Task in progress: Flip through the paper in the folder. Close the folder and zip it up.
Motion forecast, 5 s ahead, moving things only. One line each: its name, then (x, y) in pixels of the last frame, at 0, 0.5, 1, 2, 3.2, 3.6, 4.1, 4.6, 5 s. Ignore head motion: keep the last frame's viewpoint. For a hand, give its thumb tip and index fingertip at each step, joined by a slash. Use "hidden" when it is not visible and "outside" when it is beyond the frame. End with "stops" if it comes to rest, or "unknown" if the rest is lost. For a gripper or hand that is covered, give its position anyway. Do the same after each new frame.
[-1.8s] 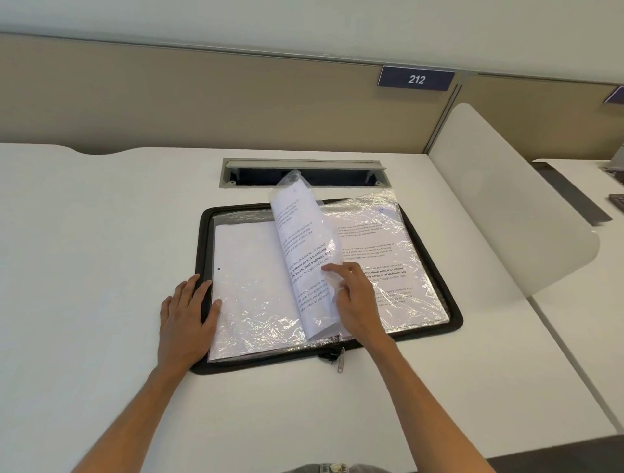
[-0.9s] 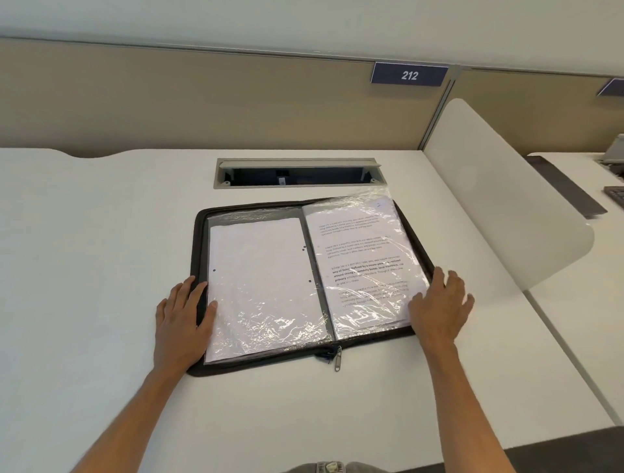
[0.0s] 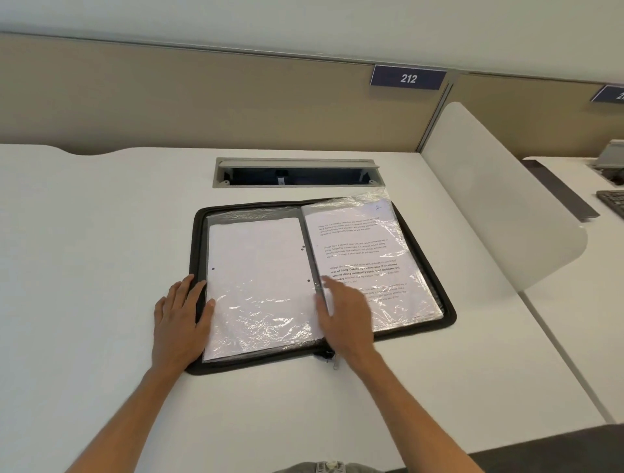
black zip folder with blue stripe: (318, 283) (318, 283) (318, 283) (318, 283) (310, 280) (318, 273) (333, 272) (351, 277) (355, 263)
printed page in clear plastic sleeve: (260, 283) (260, 276) (311, 250) (367, 277) stops
left hand: (207, 302)/(201, 285) (200, 300)/(200, 285) (209, 303)/(202, 284) (196, 305)/(182, 296) (227, 233)/(230, 200) (305, 218)/(304, 189) (329, 223)/(324, 192) (369, 224)/(355, 198) (379, 269)/(369, 246)
right hand: (318, 294)/(324, 279) (247, 314)/(244, 295) (345, 281)/(342, 246) (396, 302)/(413, 284) (392, 303)/(427, 300) (348, 248)/(363, 222) (346, 247)/(364, 222) (381, 209)/(375, 208) (407, 227)/(392, 215)

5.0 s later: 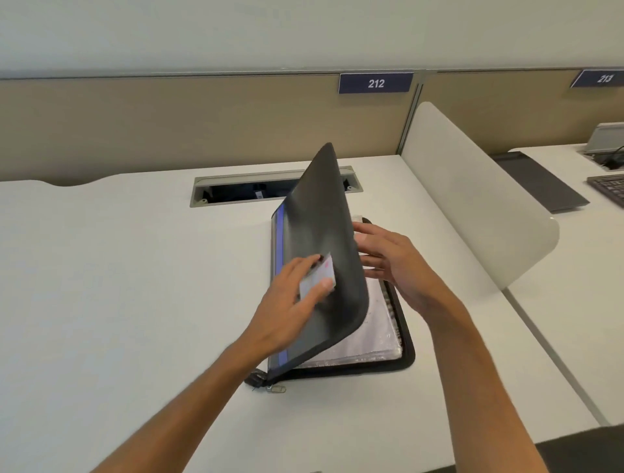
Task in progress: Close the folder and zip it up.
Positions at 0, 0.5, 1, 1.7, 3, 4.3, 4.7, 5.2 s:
black zip folder with blue stripe: (317, 273) (339, 284) (337, 290) (335, 289) (333, 287) (327, 288) (321, 288) (316, 289)
left hand: (327, 279)/(323, 256) (292, 353)/(279, 321) (280, 371)/(269, 374) (267, 387)/(267, 391) (299, 376)/(294, 341) (360, 377)/(363, 347) (341, 377)/(350, 350) (350, 386)/(356, 349)
right hand: (352, 234)/(339, 223) (404, 299)/(399, 272) (356, 318)/(372, 292) (273, 390)/(281, 395) (342, 380)/(342, 383) (393, 388)/(392, 385) (380, 387)/(380, 382) (376, 385)/(373, 376)

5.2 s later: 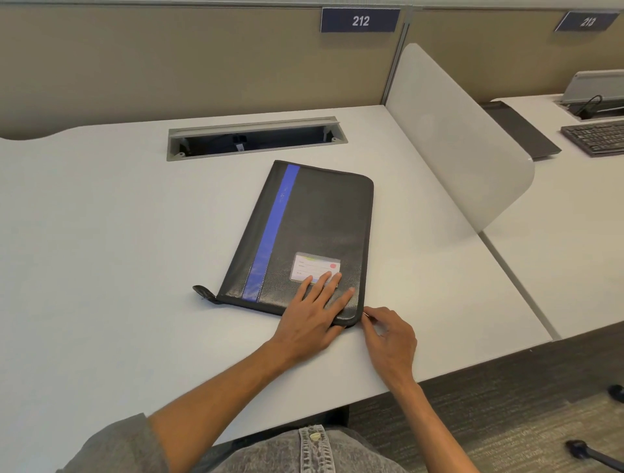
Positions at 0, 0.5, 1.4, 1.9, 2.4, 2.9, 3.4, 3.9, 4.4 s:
black zip folder with blue stripe: (304, 240) (299, 238) (299, 240) (298, 240) (298, 240) (289, 232) (282, 233) (281, 231) (275, 222)
left hand: (340, 321)/(345, 290) (327, 317)/(340, 293) (342, 323)/(333, 286) (340, 323)/(333, 286) (340, 328)/(332, 291) (288, 318)/(307, 282) (268, 315)/(292, 288) (284, 320)/(292, 287) (270, 288)/(277, 258)
right hand: (364, 319)/(361, 312) (354, 317)/(353, 310) (349, 318)/(348, 311) (348, 312)/(347, 306) (348, 314)/(345, 308) (323, 302)/(321, 297) (312, 300)/(309, 298) (310, 298)/(307, 293) (292, 274)/(290, 273)

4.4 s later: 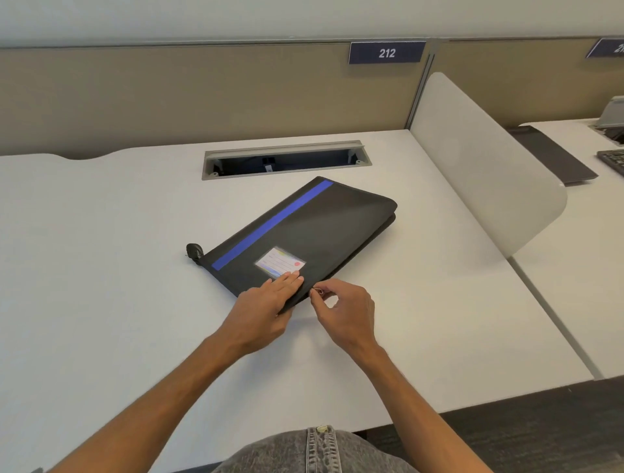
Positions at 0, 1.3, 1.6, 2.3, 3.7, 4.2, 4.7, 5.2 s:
black zip folder with blue stripe: (299, 239) (287, 249) (287, 251) (281, 253) stops
left hand: (292, 303)/(300, 274) (265, 335)/(285, 304) (261, 342)/(283, 307) (246, 344)/(270, 311) (308, 289)/(298, 296) (307, 277)/(309, 256) (310, 289)/(309, 268) (311, 298)/(304, 281)
right hand: (314, 290)/(312, 289) (328, 289)/(326, 290) (326, 291)/(326, 292) (331, 287)/(329, 290) (336, 285)/(337, 286) (332, 276)/(333, 279) (333, 284)/(332, 285) (327, 290)/(327, 288)

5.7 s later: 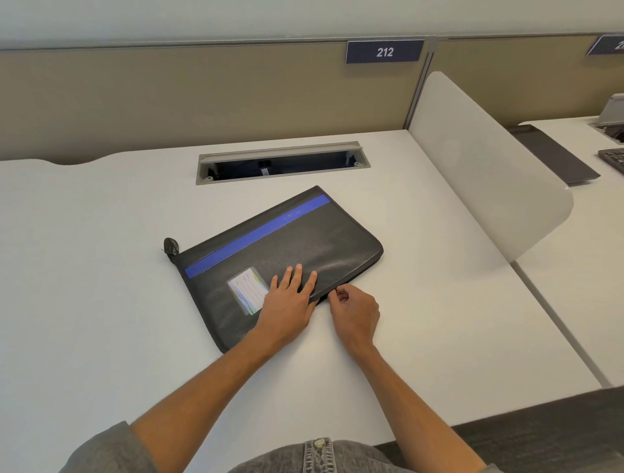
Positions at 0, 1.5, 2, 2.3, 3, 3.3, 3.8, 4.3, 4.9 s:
left hand: (316, 297)/(312, 267) (322, 290)/(318, 260) (326, 297)/(330, 257) stops
right hand: (335, 290)/(335, 297) (337, 286)/(335, 289) (336, 291)/(336, 293) (351, 278)/(351, 283) (342, 287)/(344, 286) (341, 288)/(343, 287) (351, 279)/(349, 279) (342, 287)/(344, 287) (349, 280)/(347, 283)

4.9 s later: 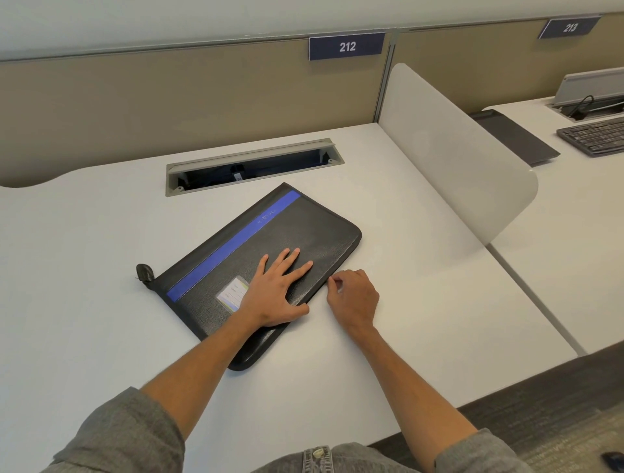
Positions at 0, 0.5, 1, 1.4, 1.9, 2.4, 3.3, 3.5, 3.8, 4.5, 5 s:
black zip folder with blue stripe: (256, 271) (256, 271) (256, 271) (257, 272) (255, 274) (255, 275) (241, 278) (236, 279) (229, 279) (225, 276) (224, 278)
left hand: (307, 305)/(312, 259) (307, 305)/(311, 260) (306, 304)/(312, 260) (305, 305)/(312, 261) (304, 309)/(311, 264) (303, 307)/(310, 266) (281, 319)/(294, 279) (271, 320)/(288, 281) (254, 319)/(277, 284) (282, 314)/(280, 289) (315, 288)/(308, 281)
right hand: (332, 280)/(332, 283) (335, 277)/(334, 279) (323, 289)/(325, 291) (339, 273)/(337, 275) (335, 277)/(334, 277) (330, 282)/(331, 285) (345, 279)/(341, 283) (345, 279)/(341, 283) (343, 279)/(339, 283) (339, 277)/(336, 277) (341, 274)/(338, 273)

